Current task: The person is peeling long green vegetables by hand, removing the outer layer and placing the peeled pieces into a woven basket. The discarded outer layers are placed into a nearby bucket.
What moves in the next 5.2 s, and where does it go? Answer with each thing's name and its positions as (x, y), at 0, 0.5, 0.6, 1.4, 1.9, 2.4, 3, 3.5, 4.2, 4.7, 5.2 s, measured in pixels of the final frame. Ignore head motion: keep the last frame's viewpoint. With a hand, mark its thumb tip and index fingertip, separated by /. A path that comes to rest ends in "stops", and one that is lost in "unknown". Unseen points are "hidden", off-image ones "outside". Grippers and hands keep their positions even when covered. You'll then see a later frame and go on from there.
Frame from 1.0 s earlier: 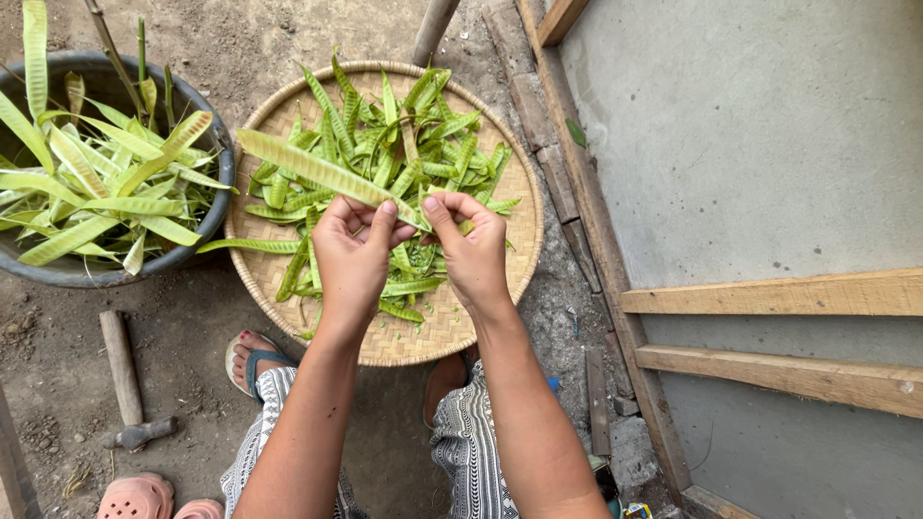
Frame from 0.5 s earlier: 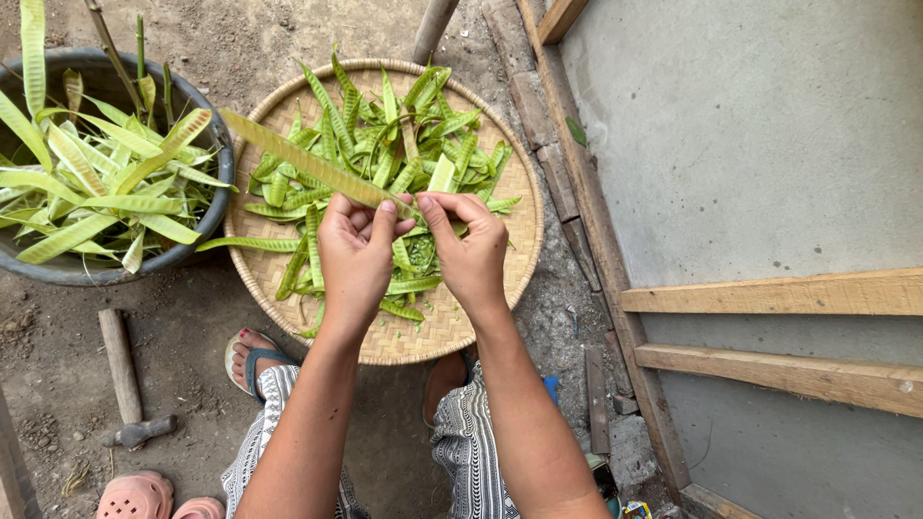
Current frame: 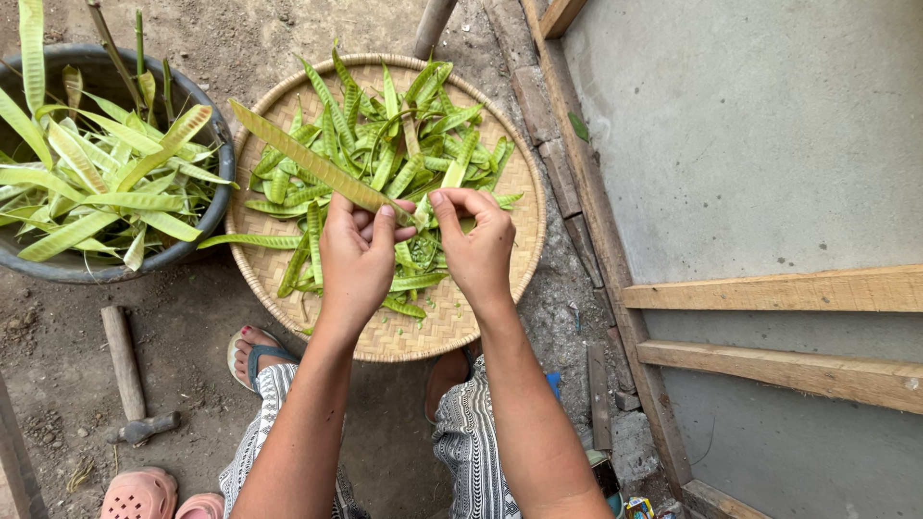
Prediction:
long pale green pod: (323, 164) (313, 164) (314, 165) (351, 118) (350, 153) (370, 159) (402, 176) (408, 140) (261, 185) (36, 163) (36, 163)
left hand: (387, 204)/(381, 192) (382, 202)/(376, 186) (377, 200)/(371, 189) (399, 205)/(393, 199) (402, 216)/(394, 201) (395, 213)/(396, 218) (412, 214)/(416, 206) (398, 208)/(394, 202) (320, 260)/(315, 237) (182, 265)/(174, 247) (275, 240)/(278, 222)
right hand: (437, 197)/(435, 196) (422, 208)/(426, 206) (436, 201)/(433, 202) (415, 213)/(419, 205) (424, 209)/(415, 217) (414, 220)/(413, 225) (437, 212)/(429, 216) (443, 206)/(440, 212) (325, 229)/(332, 219) (223, 178)/(213, 156) (402, 187)/(401, 192)

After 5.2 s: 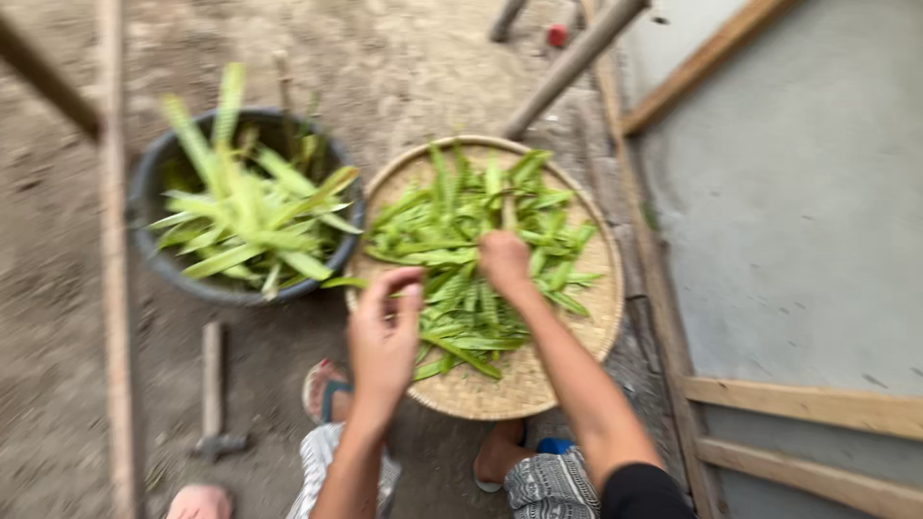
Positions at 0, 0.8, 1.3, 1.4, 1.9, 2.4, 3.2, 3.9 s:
slender green pod: hidden (535, 278) (542, 295) (539, 295) (513, 298) (222, 291) (417, 270) (522, 308)
left hand: (415, 282)/(417, 267) (521, 285)/(523, 287) (542, 306)/(533, 294) (539, 307)/(531, 296) (514, 307)/(504, 300) (160, 268)/(182, 263) (394, 275)/(404, 264) (520, 319)/(518, 305)
right hand: (483, 243)/(481, 247) (562, 287)/(552, 275) (548, 300)/(549, 296) (544, 300)/(547, 296) (520, 301)/(520, 303) (459, 328)/(465, 324) (464, 299)/(461, 306) (525, 313)/(527, 308)

